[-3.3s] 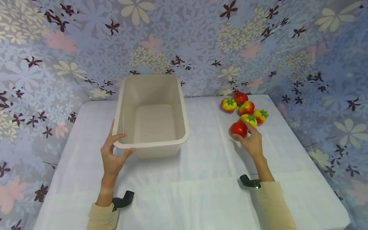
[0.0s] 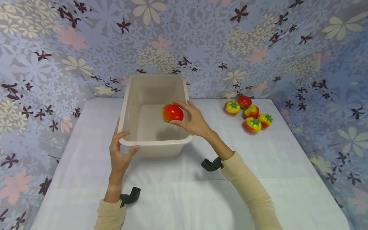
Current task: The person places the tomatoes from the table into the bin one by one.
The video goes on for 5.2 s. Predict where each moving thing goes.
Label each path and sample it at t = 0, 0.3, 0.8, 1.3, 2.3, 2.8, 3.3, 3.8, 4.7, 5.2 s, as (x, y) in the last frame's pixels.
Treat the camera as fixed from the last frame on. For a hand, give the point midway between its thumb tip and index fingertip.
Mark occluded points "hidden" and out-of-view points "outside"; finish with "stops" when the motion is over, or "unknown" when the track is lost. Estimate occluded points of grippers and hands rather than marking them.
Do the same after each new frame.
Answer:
red and yellow tomato: (173, 114) (170, 129) stops
red and yellow tomato: (252, 125) (252, 125) (252, 125) (252, 125) (252, 125) (252, 124) (248, 122) (242, 117) (205, 99) (187, 95)
right hand: (176, 111) (183, 109) (215, 106) (244, 108) (258, 119) (256, 123) (253, 120) (246, 116) (212, 98) (196, 96)

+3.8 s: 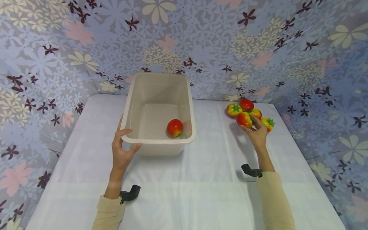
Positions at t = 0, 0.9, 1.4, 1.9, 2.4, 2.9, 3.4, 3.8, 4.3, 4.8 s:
red and yellow tomato: (244, 120) (210, 100) (192, 95) (185, 98) (177, 103) (159, 107) stops
right hand: (249, 119) (216, 100) (200, 96) (192, 99) (184, 103) (190, 104) (203, 105) (220, 106) (236, 105) (240, 107)

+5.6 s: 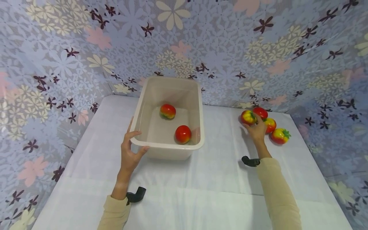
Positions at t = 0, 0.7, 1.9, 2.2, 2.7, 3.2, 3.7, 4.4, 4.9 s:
red and yellow tomato: (248, 117) (247, 117) (233, 104) (226, 101) (213, 98) (198, 98) (190, 101) (182, 113) (182, 113)
right hand: (253, 118) (254, 117) (240, 106) (233, 104) (221, 101) (207, 102) (200, 104) (200, 103) (213, 106)

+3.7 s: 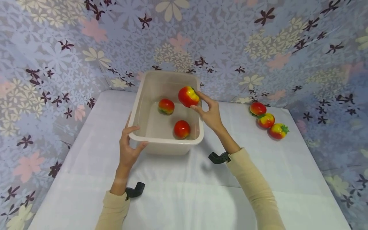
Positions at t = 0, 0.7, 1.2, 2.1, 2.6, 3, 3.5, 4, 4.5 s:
red and yellow tomato: (189, 96) (181, 108) stops
right hand: (199, 99) (199, 99) (212, 101) (254, 104) (264, 110) (272, 115) (276, 118) (281, 123) (284, 126)

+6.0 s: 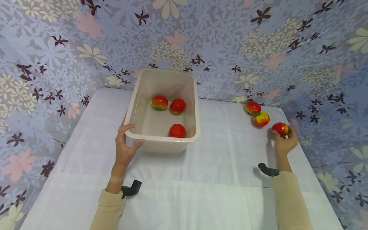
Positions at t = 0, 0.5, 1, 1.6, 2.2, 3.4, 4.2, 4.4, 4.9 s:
red and yellow tomato: (281, 130) (276, 121) (267, 110) (245, 102) (225, 97) (192, 96) (184, 100) (183, 101) (152, 121)
right hand: (285, 127) (280, 119) (272, 109) (251, 102) (234, 97) (207, 96) (199, 100) stops

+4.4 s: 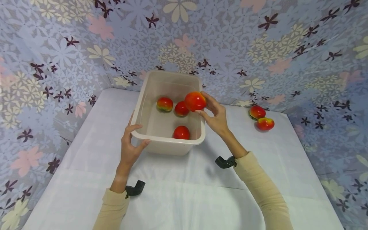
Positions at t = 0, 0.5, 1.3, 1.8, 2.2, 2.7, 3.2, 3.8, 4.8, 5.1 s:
red and yellow tomato: (195, 101) (168, 130) stops
right hand: (204, 103) (207, 102) (228, 96) (243, 96) (262, 101) (275, 106) (280, 111) (280, 122) (273, 126) (273, 126)

